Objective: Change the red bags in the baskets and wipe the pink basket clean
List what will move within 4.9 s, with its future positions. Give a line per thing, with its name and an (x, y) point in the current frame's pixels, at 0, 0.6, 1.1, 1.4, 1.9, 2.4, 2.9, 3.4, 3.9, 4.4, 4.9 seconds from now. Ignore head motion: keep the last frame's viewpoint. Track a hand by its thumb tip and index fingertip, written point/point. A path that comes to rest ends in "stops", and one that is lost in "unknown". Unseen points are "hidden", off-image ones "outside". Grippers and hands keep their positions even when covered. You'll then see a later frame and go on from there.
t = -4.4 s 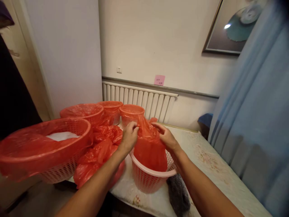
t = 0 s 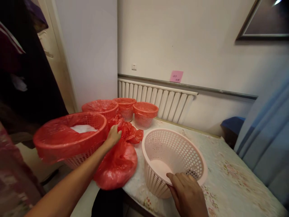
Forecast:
pink perforated plastic basket: (171, 162) (169, 163) (170, 163) (171, 164) (175, 165) (175, 180) (170, 165) (170, 160) (169, 163) (168, 166) (165, 160)
crumpled red plastic bag: (120, 148) (117, 151) (117, 151) (117, 151) (117, 151) (117, 151) (104, 196) (110, 156) (114, 159) (115, 166) (115, 166)
puffy red plastic bag: (116, 169) (116, 169) (117, 169) (115, 176) (111, 152) (184, 148) (166, 155) stops
left hand: (122, 129)/(121, 125) (108, 165)/(107, 162) (121, 158)/(120, 153) (115, 160)/(114, 161) (98, 124)/(100, 124) (175, 127)/(178, 124) (108, 184)/(109, 171) (114, 157)/(117, 148) (123, 146)/(123, 141) (153, 159)/(156, 151) (164, 179)/(156, 175)
right hand: (171, 182)/(168, 178) (170, 183)/(168, 180) (172, 183)/(168, 181) (172, 182)/(169, 181) (172, 182)/(171, 183) (180, 190)/(178, 188) (175, 184)/(172, 176) (175, 184)/(172, 177) (177, 176)/(175, 165) (163, 146)/(162, 133) unknown

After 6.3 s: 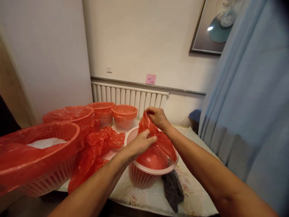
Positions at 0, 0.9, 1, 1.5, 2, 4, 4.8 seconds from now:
pink perforated plastic basket: (149, 160) (149, 160) (149, 160) (149, 160) (149, 160) (152, 150) (154, 154)
puffy red plastic bag: (153, 147) (145, 147) (144, 150) (145, 149) (147, 142) (150, 146) (151, 147)
left hand: (155, 136)/(156, 135) (130, 131)/(127, 133) (130, 133)/(126, 136) (126, 135)/(125, 136) (129, 124)/(130, 126) (137, 133)/(136, 136) (129, 135)/(132, 134)
right hand: (149, 115)/(145, 116) (145, 138)/(144, 136) (143, 144)/(141, 143) (156, 131)/(154, 131) (162, 123)/(163, 124) (165, 136)/(165, 136) (176, 142)/(172, 141)

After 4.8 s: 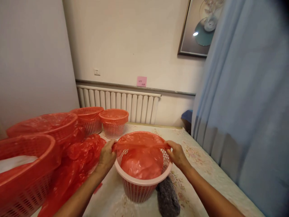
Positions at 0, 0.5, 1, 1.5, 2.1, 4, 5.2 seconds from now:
pink perforated plastic basket: (142, 168) (142, 168) (142, 168) (142, 168) (140, 166) (103, 145) (103, 144)
crumpled red plastic bag: (69, 182) (69, 182) (69, 182) (69, 182) (65, 196) hidden (73, 170)
puffy red plastic bag: (142, 157) (146, 159) (145, 157) (146, 160) (143, 158) (103, 138) (102, 137)
left hand: (116, 146)/(119, 144) (115, 158)/(117, 156) (119, 174)/(123, 171) (122, 186)/(128, 185) (74, 209)/(74, 197) unknown
right hand: (168, 149)/(164, 148) (181, 173)/(179, 170) (172, 180)/(169, 176) (169, 182)/(168, 179) (153, 174)/(152, 173) (111, 151)/(109, 142) (171, 209)/(169, 196)

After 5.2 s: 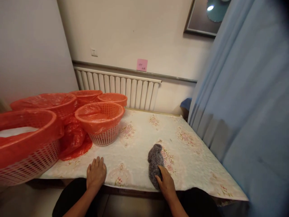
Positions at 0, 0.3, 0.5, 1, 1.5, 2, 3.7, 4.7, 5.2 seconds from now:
left hand: (102, 165)/(102, 158) (102, 166)/(102, 160) (103, 168)/(104, 161) (106, 173)/(107, 165) (108, 178)/(110, 169) (108, 178)/(110, 169) (133, 138)/(136, 150) (132, 140)/(134, 152) (132, 140)/(134, 152)
right hand: (158, 175)/(158, 166) (159, 175)/(158, 167) (159, 175)/(158, 168) (160, 177)/(158, 169) (161, 178)/(158, 172) (161, 179)/(159, 172) unknown

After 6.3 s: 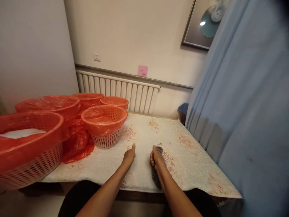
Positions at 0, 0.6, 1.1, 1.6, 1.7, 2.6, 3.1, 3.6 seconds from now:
pink perforated plastic basket: (105, 126) (105, 126) (106, 125) (112, 130) (116, 130) (128, 148) stops
puffy red plastic bag: (104, 119) (104, 119) (105, 118) (111, 124) (115, 126) (127, 143) stops
left hand: (134, 144)/(136, 155) (131, 146)/(131, 155) (111, 127)/(112, 124) (113, 135)/(114, 138) (115, 139)/(116, 144) (104, 157)/(101, 149) (108, 160)/(108, 156) (105, 163)/(106, 153)
right hand: (154, 145)/(151, 156) (151, 151)/(150, 160) (146, 177)/(145, 178) (145, 177)/(145, 181) (146, 174)/(145, 178) (156, 145)/(154, 149) (156, 146)/(155, 148) (152, 151)/(151, 151)

